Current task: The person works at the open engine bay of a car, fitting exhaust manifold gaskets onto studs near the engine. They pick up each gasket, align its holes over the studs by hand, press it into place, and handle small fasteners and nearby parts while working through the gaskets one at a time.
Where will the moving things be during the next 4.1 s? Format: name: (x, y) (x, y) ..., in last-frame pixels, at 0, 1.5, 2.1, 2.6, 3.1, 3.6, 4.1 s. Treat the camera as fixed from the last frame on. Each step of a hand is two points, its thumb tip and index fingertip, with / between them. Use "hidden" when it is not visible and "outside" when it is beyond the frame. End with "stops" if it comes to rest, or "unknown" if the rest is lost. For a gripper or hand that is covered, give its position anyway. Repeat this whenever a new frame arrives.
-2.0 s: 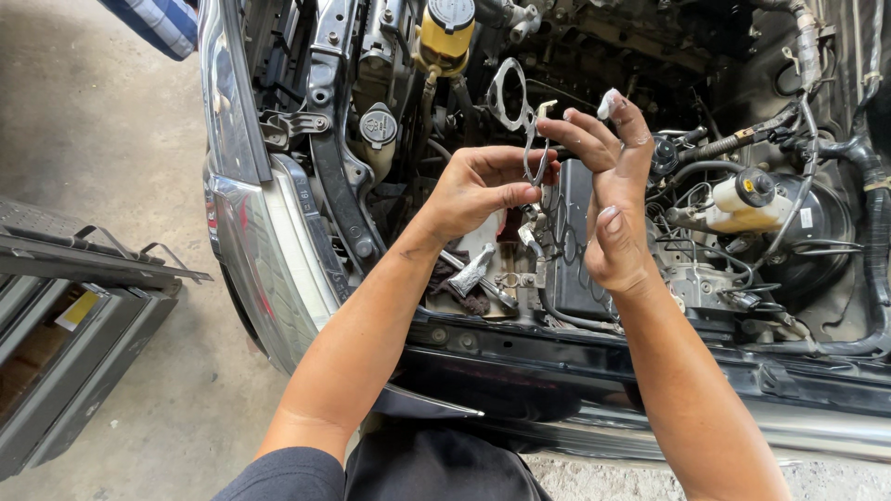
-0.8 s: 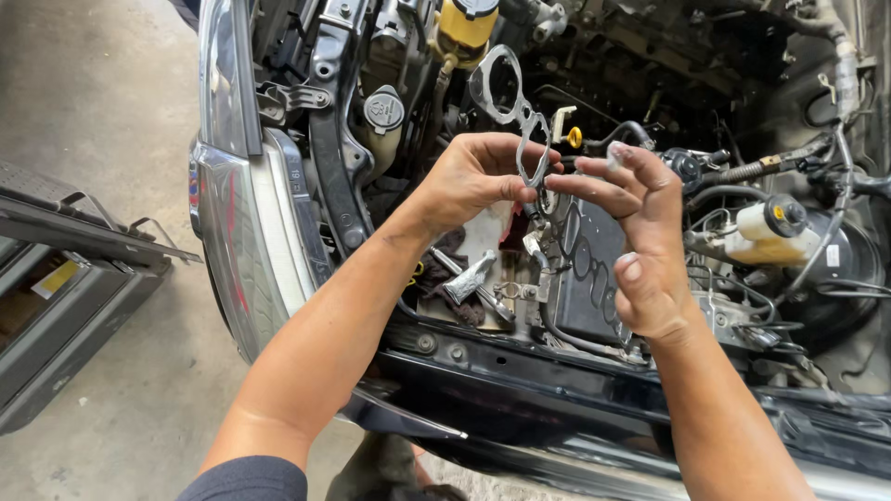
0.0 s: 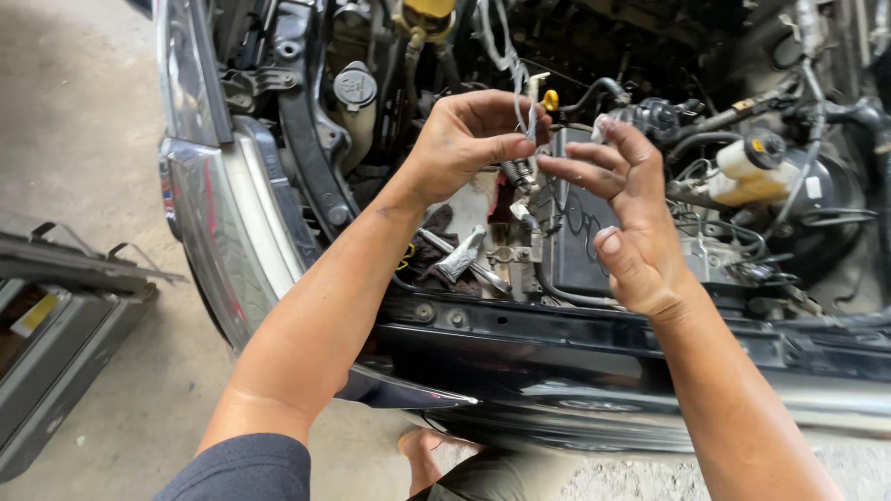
long metal manifold gasket with gray sealant: (529, 136) (547, 137) stops
left hand: (527, 145)/(539, 111) (543, 145)/(558, 112) (553, 157)/(567, 118) (551, 153)/(562, 112) (553, 152)/(567, 117) (551, 150)/(565, 113) (548, 150)/(563, 109)
right hand: (595, 236)/(605, 120) (574, 249)/(567, 182) (630, 216)/(586, 162) (667, 204)/(585, 180) (665, 195)/(585, 176) (668, 206)/(591, 172) (594, 240)/(569, 178)

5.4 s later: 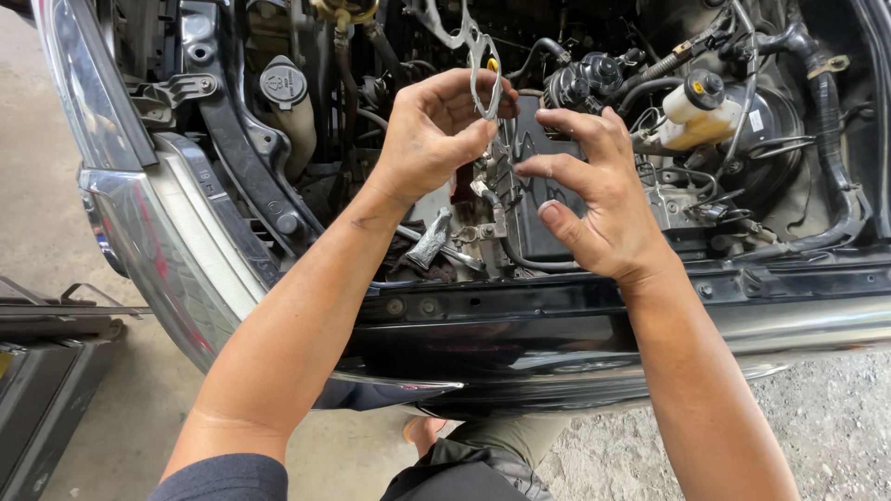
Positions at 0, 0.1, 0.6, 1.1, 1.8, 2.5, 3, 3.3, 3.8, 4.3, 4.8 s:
long metal manifold gasket with gray sealant: (490, 114) (490, 114) (516, 112) (518, 115) (523, 125) (521, 124) (514, 119) (517, 123) (511, 117) (495, 98) (511, 117)
left hand: (493, 125)/(502, 83) (497, 124)/(505, 81) (516, 127)/(524, 76) (517, 129)/(526, 79) (518, 142)/(532, 98) (516, 143)/(531, 96) (506, 141)/(526, 94) (509, 143)/(529, 97) (506, 134)/(520, 89) (487, 112)/(495, 75) (513, 147)/(524, 69)
right hand: (539, 216)/(525, 170) (568, 192)/(539, 157) (569, 155)/(540, 97) (643, 131)/(559, 116) (591, 160)/(549, 117) (590, 169)/(545, 117) (600, 170)/(559, 112) (578, 168)/(545, 111) (591, 182)/(534, 154) (526, 212)/(576, 111) (528, 179)/(586, 93)

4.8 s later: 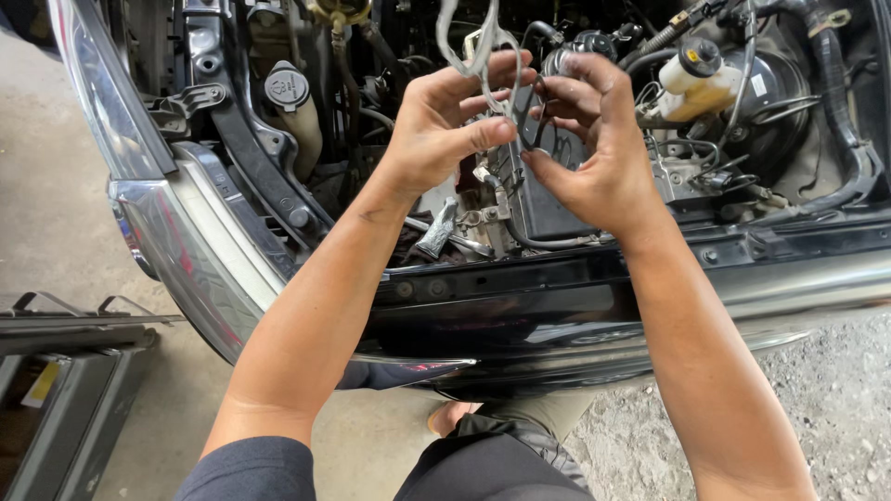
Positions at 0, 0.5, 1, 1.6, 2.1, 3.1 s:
long metal manifold gasket with gray sealant: (505, 100) (508, 106) (503, 107) (492, 119) (482, 142) (487, 146)
left hand: (508, 130)/(514, 52) (516, 137)/(518, 73) (509, 141)/(504, 76) (509, 159)/(503, 97) (506, 176)/(498, 123) (506, 178)/(501, 125)
right hand: (527, 160)/(577, 71) (543, 178)/(549, 82) (559, 189)/(538, 118) (584, 169)/(549, 113) (576, 205)/(529, 154) (561, 203)/(518, 155)

